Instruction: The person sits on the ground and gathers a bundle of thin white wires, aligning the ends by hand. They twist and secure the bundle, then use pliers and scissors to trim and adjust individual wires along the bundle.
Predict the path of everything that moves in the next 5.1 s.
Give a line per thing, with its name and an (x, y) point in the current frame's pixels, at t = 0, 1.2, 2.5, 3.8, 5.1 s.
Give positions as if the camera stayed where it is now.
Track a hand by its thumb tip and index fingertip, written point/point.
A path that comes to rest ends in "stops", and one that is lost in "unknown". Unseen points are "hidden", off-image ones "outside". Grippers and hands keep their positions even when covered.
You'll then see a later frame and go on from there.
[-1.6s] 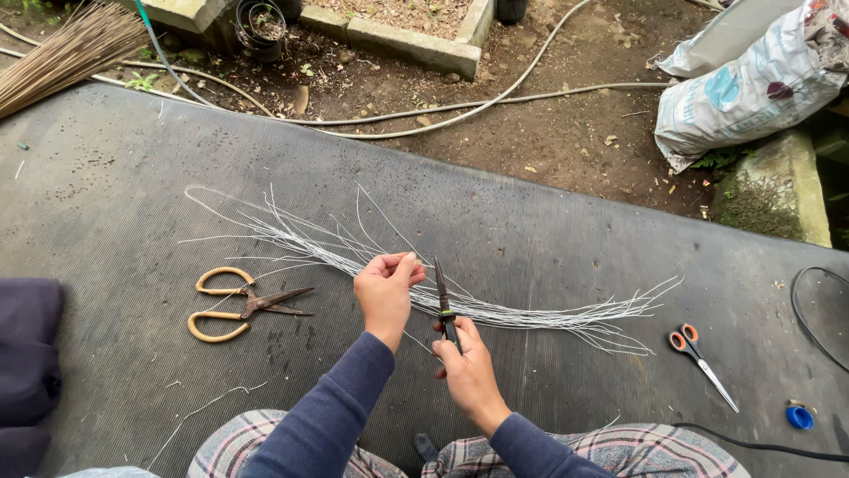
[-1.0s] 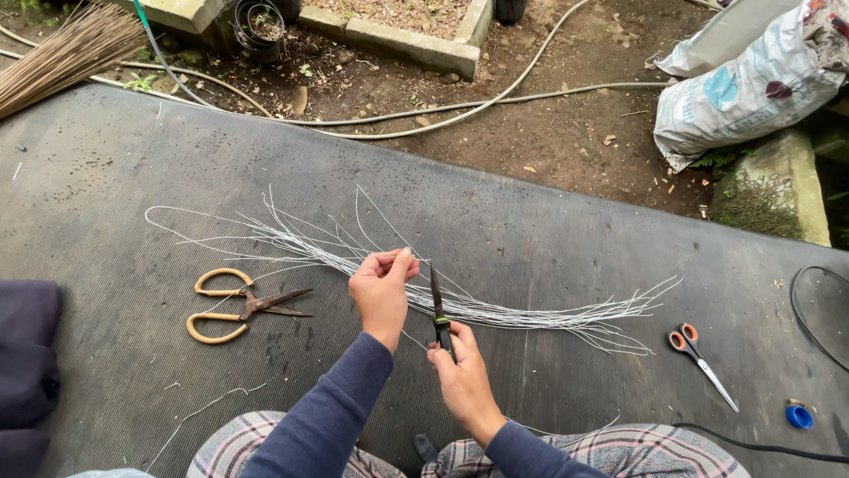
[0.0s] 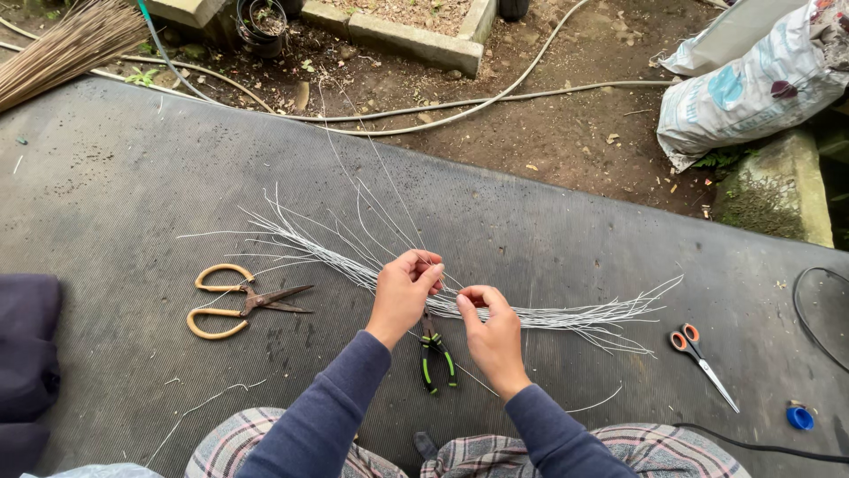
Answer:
green and black pliers: (434, 351) (434, 351) (434, 351) (430, 329) (430, 316)
thin white wire bent into a loop: (378, 197) (385, 186) (404, 198) (328, 178) (294, 182)
left hand: (438, 266)/(440, 262) (449, 274)/(446, 273) (440, 269)/(445, 274) (408, 244)/(411, 248) (411, 248)/(414, 246)
right hand: (460, 299)/(463, 295) (458, 300)/(461, 295) (456, 304)/(460, 305) (414, 356)/(411, 331) (412, 340)/(400, 326)

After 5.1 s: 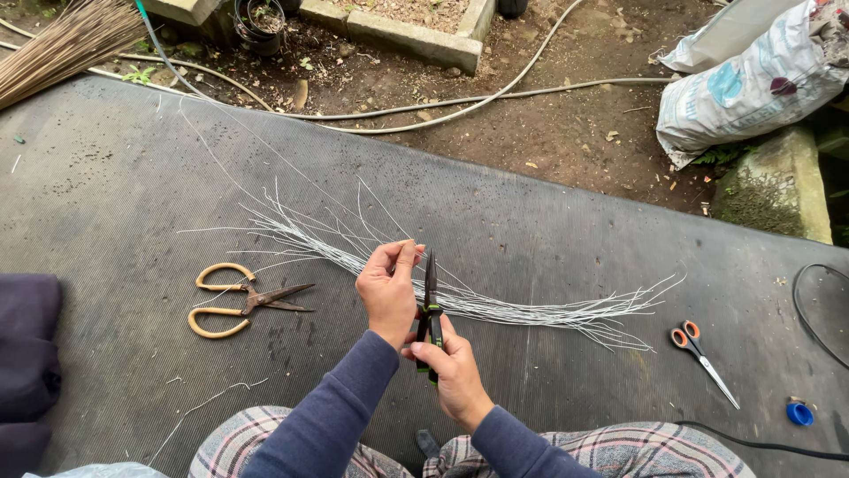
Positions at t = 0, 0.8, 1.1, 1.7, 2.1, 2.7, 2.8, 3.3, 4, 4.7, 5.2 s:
green and black pliers: (430, 312) (432, 315) (435, 313) (427, 318) (431, 341) (435, 357) stops
thin white wire bent into a loop: (292, 179) (315, 174) (305, 184) (356, 188) (424, 176) (494, 227) (465, 219) (419, 188) (417, 181) (425, 199) (422, 199)
left hand: (409, 245)/(413, 243) (411, 246)/(413, 247) (408, 244)/(410, 245) (402, 242)/(403, 246) (430, 259)/(430, 265) (457, 291)/(453, 296) (453, 276)/(452, 281) (450, 266)/(451, 273) (446, 265)/(451, 269) (443, 262)/(454, 263) (431, 257)/(439, 256)
right hand: (411, 336)/(399, 322) (415, 332)/(405, 308) (417, 330)/(410, 314) (406, 333)/(405, 340) (419, 346)/(440, 347) (544, 236)/(548, 228) (508, 265)/(509, 265) (461, 295)/(457, 304) (462, 290)/(459, 302) (457, 298)/(453, 302) (449, 308)/(450, 318)

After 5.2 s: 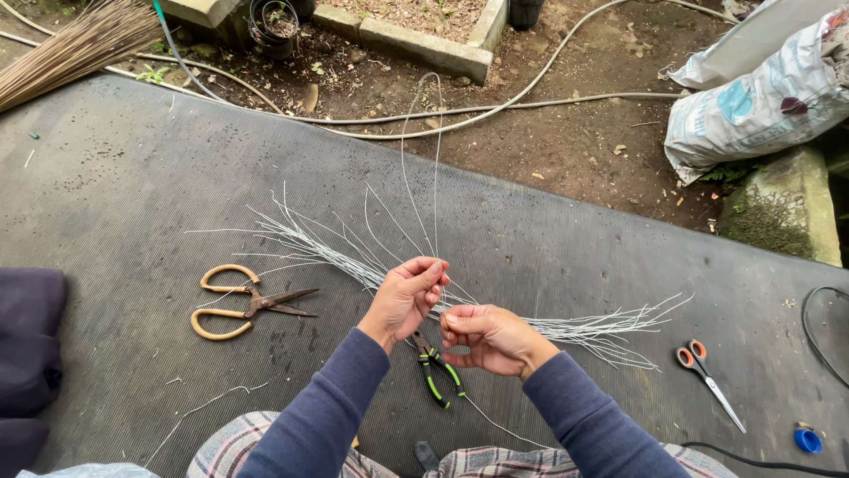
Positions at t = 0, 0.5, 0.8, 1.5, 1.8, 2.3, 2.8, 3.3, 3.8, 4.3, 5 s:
thin white wire bent into a loop: (426, 206) (425, 224) (424, 234) (393, 236) (393, 233) (413, 237) (388, 229) (388, 230) (427, 197) (389, 195) (388, 194)
left hand: (433, 265)/(442, 264) (426, 260)/(432, 262) (422, 257)/(429, 258) (402, 251)/(403, 259) (400, 250)/(402, 258) (416, 252)/(415, 261) (397, 243)/(400, 253) (395, 244)/(398, 253) (448, 278)/(455, 273) (432, 262)/(438, 263) (440, 268)/(445, 265)
right hand: (449, 316)/(450, 327) (441, 329)/(438, 335) (436, 338)/(434, 344) (429, 338)/(425, 346) (429, 330)/(419, 338) (424, 338)/(426, 348) (429, 328)/(416, 338) (427, 331)/(424, 339) (452, 300)/(449, 309) (457, 295)/(442, 296) (458, 295)/(448, 298)

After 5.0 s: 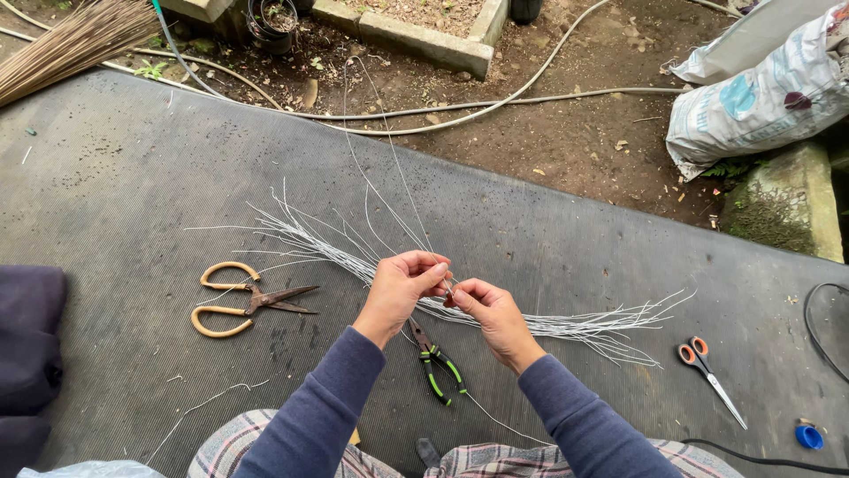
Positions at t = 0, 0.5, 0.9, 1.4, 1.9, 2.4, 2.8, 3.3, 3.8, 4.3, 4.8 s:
thin white wire bent into a loop: (389, 190) (406, 171) (417, 181) (421, 216) (414, 231) (394, 237) (399, 234) (400, 236) (403, 236) (425, 243) (433, 238)
left hand: (441, 264)/(446, 262) (445, 268)/(448, 267) (453, 278)/(457, 275) (440, 274)/(443, 277) (420, 258)/(429, 263) (392, 239)/(402, 242) (393, 230)/(410, 229) (391, 227)/(419, 228) (397, 230)/(414, 231) (421, 250)/(434, 239) (427, 272)/(446, 271)
right hand: (459, 292)/(449, 295) (466, 289)/(458, 292) (462, 297)/(454, 303) (442, 305)/(443, 313) (433, 319)/(438, 321) (417, 345)/(422, 344) (413, 355)/(416, 355) (409, 358)/(414, 360) (408, 361)/(412, 362) (419, 344)/(419, 350) (440, 319)/(437, 326)

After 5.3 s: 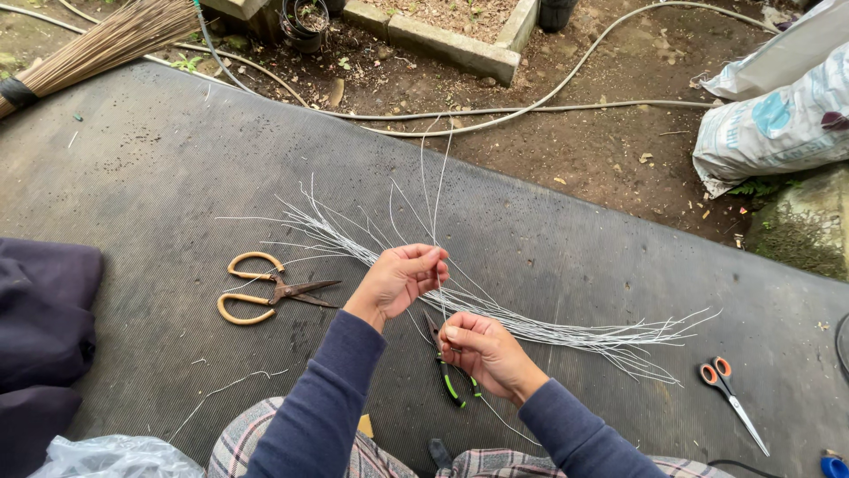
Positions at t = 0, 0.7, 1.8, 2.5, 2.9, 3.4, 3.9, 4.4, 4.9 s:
thin white wire bent into a loop: (435, 244) (399, 252) (428, 246) (444, 276) (449, 284) (448, 287) (445, 283) (448, 296) (455, 302)
left hand: (432, 250)/(442, 255) (395, 225)/(406, 227) (436, 244)/(431, 250) (459, 268)/(451, 273) (466, 277)/(458, 281) (464, 280)/(458, 283) (463, 277)/(455, 280) (468, 291)/(463, 294) (477, 297)/(473, 298)
right hand: (449, 329)/(448, 337) (427, 376)/(427, 384) (476, 292)/(484, 279) (514, 281)/(514, 236) (519, 281)/(519, 231) (515, 288)/(509, 235) (529, 260)/(539, 247) (527, 259)/(536, 262) (532, 254)/(541, 265)

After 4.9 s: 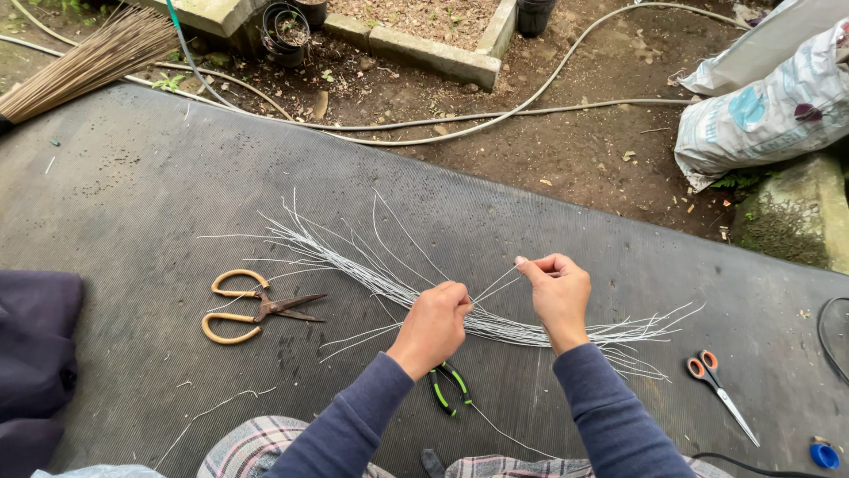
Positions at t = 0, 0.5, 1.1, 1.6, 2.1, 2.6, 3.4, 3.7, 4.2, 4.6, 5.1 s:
thin white wire bent into a loop: (444, 311) (471, 312) (480, 312) (477, 307) (487, 322) (489, 320) (490, 319) (480, 301) (481, 305) (483, 302) (427, 288)
left hand: (465, 304)/(462, 305) (475, 303)/(474, 311) (482, 307)/(483, 314) (480, 303)/(473, 312) (488, 318)/(486, 326) (490, 319)/(486, 326) (489, 317)/(485, 323) (479, 300)/(473, 310) (480, 302)/(476, 312) (484, 300)/(481, 310) (424, 255)/(429, 256)
right hand: (519, 259)/(528, 269) (510, 271)/(493, 249) (510, 267)/(497, 258) (493, 282)/(488, 279) (527, 265)/(519, 268) (537, 255)/(525, 259) (546, 248)/(529, 252) (503, 272)/(493, 267) (493, 282)/(490, 282) (497, 273)/(496, 273) (449, 303)/(434, 306)

